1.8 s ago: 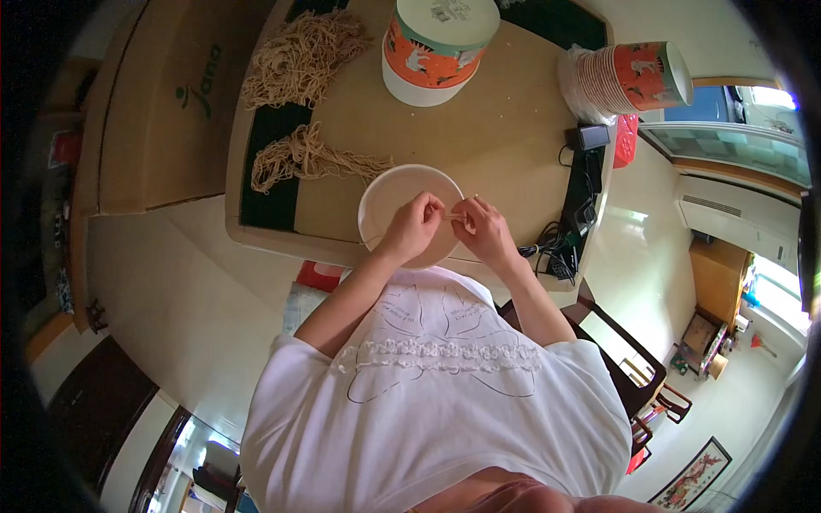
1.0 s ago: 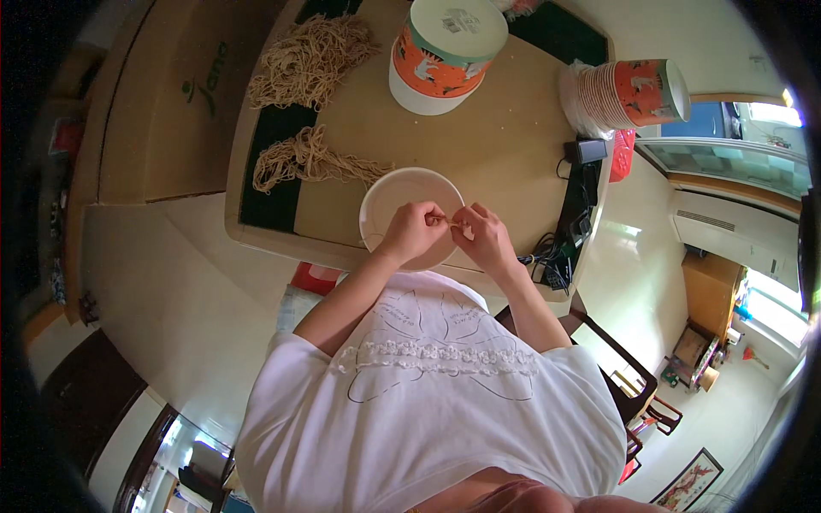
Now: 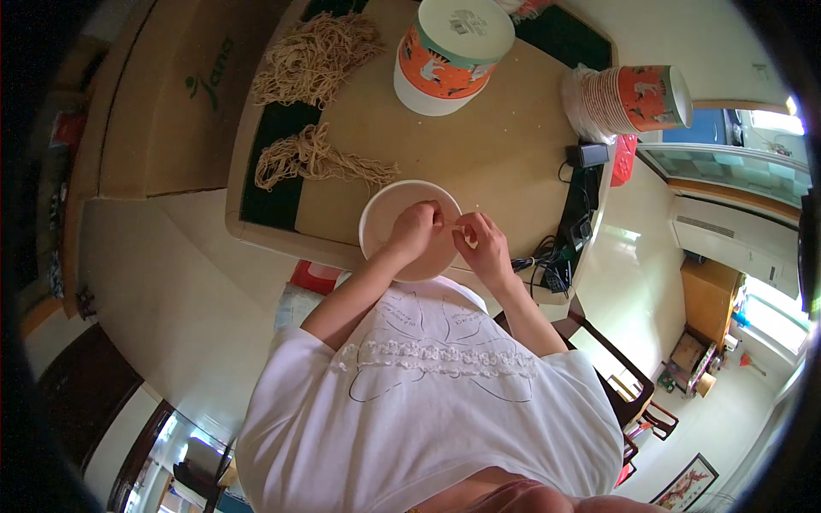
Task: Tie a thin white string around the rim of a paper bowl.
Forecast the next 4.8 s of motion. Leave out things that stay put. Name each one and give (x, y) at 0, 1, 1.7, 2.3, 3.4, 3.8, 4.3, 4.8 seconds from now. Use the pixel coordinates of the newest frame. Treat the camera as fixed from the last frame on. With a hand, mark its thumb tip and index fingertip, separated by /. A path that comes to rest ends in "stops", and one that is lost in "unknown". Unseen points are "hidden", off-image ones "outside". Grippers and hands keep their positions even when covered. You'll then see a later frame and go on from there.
left hand: (439, 222)/(435, 222) (448, 251)/(445, 249) (457, 219)/(452, 221) (441, 199)/(444, 201) (446, 224)/(443, 223) (442, 222)/(440, 224) (442, 218)/(441, 220) (441, 221)/(444, 214)

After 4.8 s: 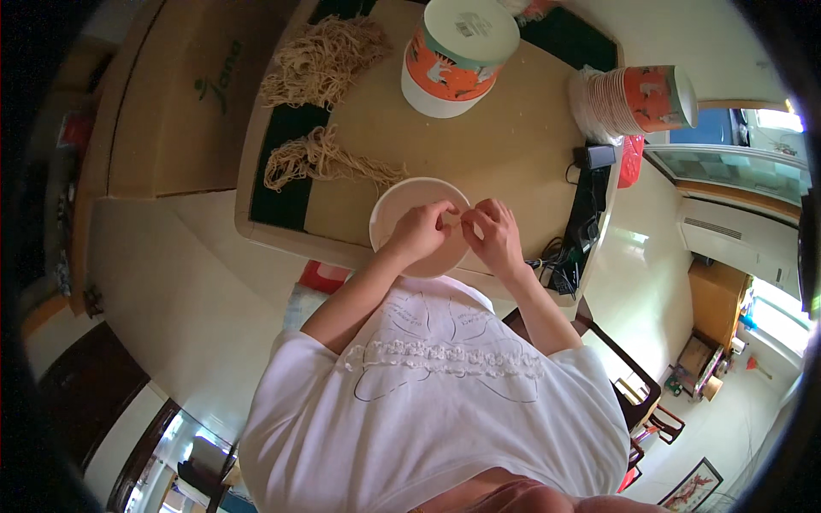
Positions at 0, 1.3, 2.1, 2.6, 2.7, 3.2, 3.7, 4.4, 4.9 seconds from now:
orange paper bowl with white interior: (421, 227) (422, 232) (421, 238) (422, 236) (420, 237) (424, 224) (436, 205) (492, 174) (520, 167)
thin pale string: (457, 221) (459, 223) (449, 226) (454, 226) (455, 226) (456, 204) (487, 190) (558, 210) (554, 184)
left hand: (449, 222)/(452, 214) (454, 219)/(451, 220) (431, 223)/(426, 224) (438, 226)/(435, 224) (447, 223)/(446, 217) (451, 209)/(446, 196) (476, 192)/(468, 212) (526, 249)/(517, 256) (489, 247)/(487, 224)
right hand: (469, 224)/(468, 220) (470, 228)/(470, 223) (467, 239)/(472, 216) (467, 236)/(472, 215) (465, 235)/(470, 213) (473, 214)/(474, 195) (485, 187)/(481, 167) (565, 160)/(563, 149) (596, 166)/(605, 158)

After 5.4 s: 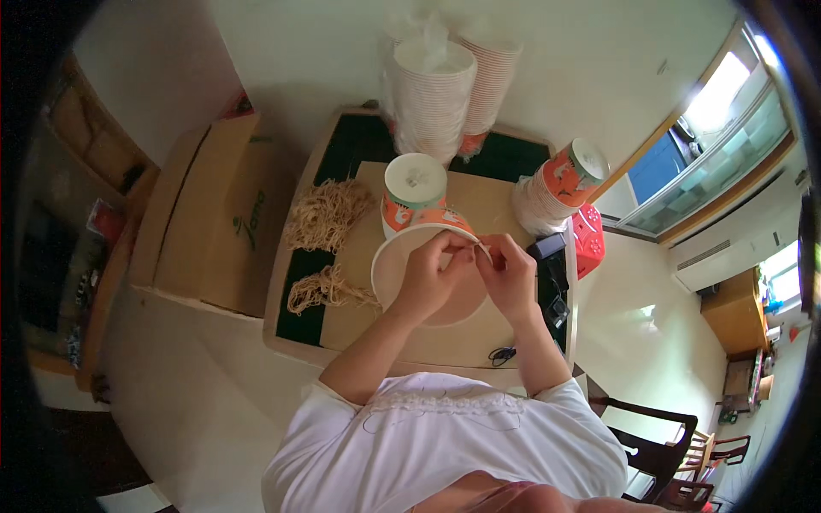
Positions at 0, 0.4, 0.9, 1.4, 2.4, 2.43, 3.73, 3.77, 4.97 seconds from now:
orange paper bowl with white interior: (430, 273) (529, 306) (509, 291) (480, 302) (487, 283) stops
thin pale string: (472, 248) (488, 251) (490, 258) (441, 306) (436, 333) (435, 332) (439, 342) (440, 342) (424, 333)
left hand: (470, 257)/(469, 244) (487, 259)/(488, 252) (474, 273)/(477, 272) (405, 325)/(403, 324) (425, 362)/(426, 365) (424, 362)/(425, 364) (435, 306)/(440, 310) (435, 302)/(440, 307) (440, 357)/(445, 348)
right hand: (478, 251)/(481, 239) (495, 255)/(498, 247) (508, 241)/(511, 237) (476, 279)/(480, 276) (482, 279)/(483, 274) (478, 293)/(477, 289) (437, 360)/(433, 357) (437, 357)/(433, 354) (446, 356)/(451, 348)

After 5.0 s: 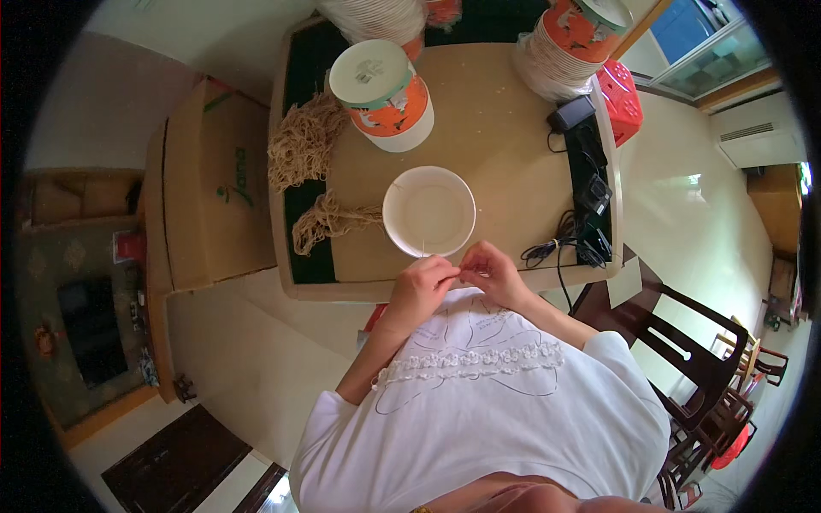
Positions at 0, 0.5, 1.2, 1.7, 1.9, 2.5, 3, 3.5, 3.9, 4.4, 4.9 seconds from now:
orange paper bowl with white interior: (428, 212) (428, 212) (428, 212) (468, 219) (463, 221) (463, 226) (479, 210) (492, 206) (498, 206) (502, 203) (489, 201)
thin pale string: (428, 253) (426, 255) (458, 270) (441, 234) (441, 235) (443, 227) (447, 225) (469, 211) stops
left hand: (452, 280)/(457, 268) (457, 281)/(452, 278) (452, 262)/(448, 258) (445, 233)/(446, 219) (446, 234)/(446, 218) (447, 230)/(447, 222) (456, 224)/(454, 217) (468, 210)/(468, 201) stops
right hand: (462, 275)/(466, 264) (464, 282)/(463, 276) (466, 272)/(467, 270) (467, 232)/(470, 229) (463, 227)/(467, 224) (463, 226)/(466, 225) (476, 221)/(476, 218) (487, 211)/(490, 205) (488, 219)/(489, 212) stops

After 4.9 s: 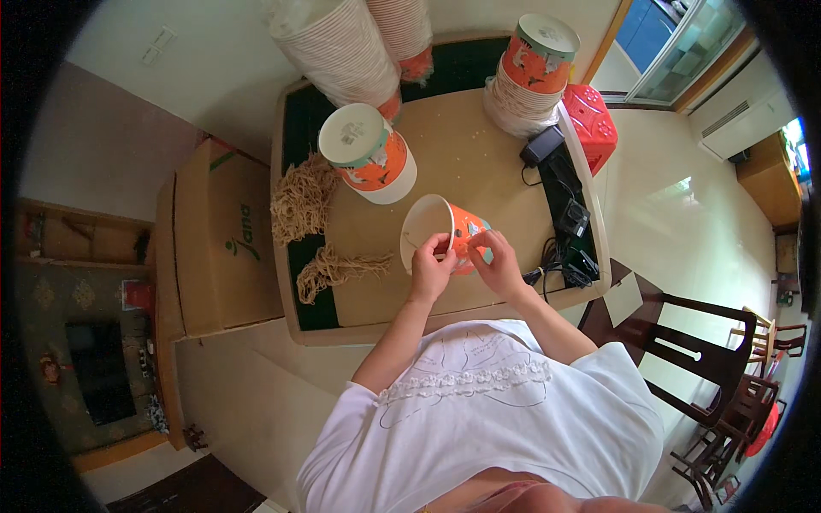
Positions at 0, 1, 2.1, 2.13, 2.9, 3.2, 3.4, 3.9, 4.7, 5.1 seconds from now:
orange paper bowl with white interior: (443, 233) (430, 243) (442, 252) stops
thin pale string: (454, 251) (462, 256) (464, 246) (465, 246) (473, 260) (476, 255) (472, 260) (476, 263) stops
left hand: (452, 250)/(453, 237) (462, 255)/(465, 247) (462, 247)/(461, 245) (463, 247)/(461, 244) (468, 260)/(463, 255) (480, 260)/(475, 257) (467, 262)/(462, 261) (470, 257)/(466, 250) (477, 259)/(477, 264) (469, 260)/(474, 269)
right hand: (471, 253)/(474, 248) (471, 257)/(474, 254) (470, 251)/(472, 245) (471, 250)/(472, 245) (479, 239)/(479, 236) (484, 245)/(483, 238) (483, 244)/(483, 239) (482, 244)/(482, 241) (473, 273)/(481, 264) (481, 266)/(485, 261)

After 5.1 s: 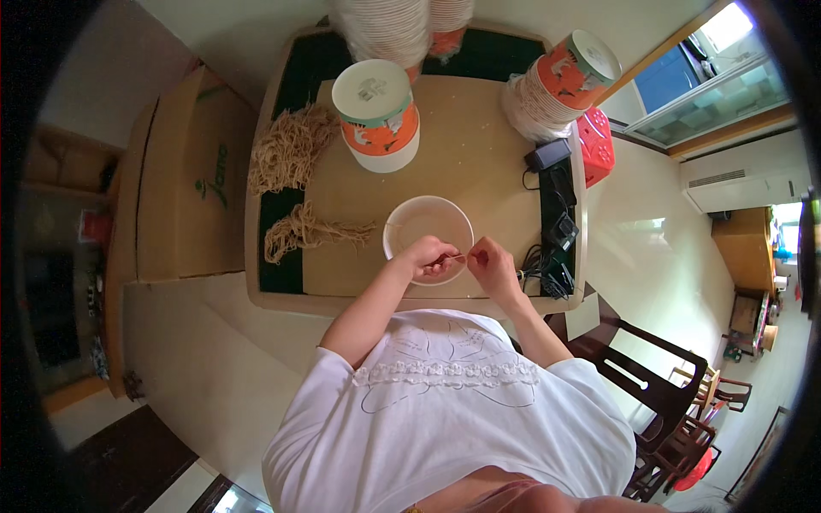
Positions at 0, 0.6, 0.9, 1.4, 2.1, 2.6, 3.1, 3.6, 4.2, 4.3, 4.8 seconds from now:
thin pale string: (458, 256) (463, 262) (468, 262) (471, 251) (461, 241) (461, 239) (455, 243) (454, 241) (459, 245) stops
right hand: (469, 258)/(474, 254) (468, 265)/(472, 260) (476, 265)/(476, 260) (484, 250)/(483, 247) (470, 246)/(468, 242) (469, 238)/(471, 231) (464, 247)/(464, 227) (465, 244)/(463, 229) (467, 250)/(468, 246) stops

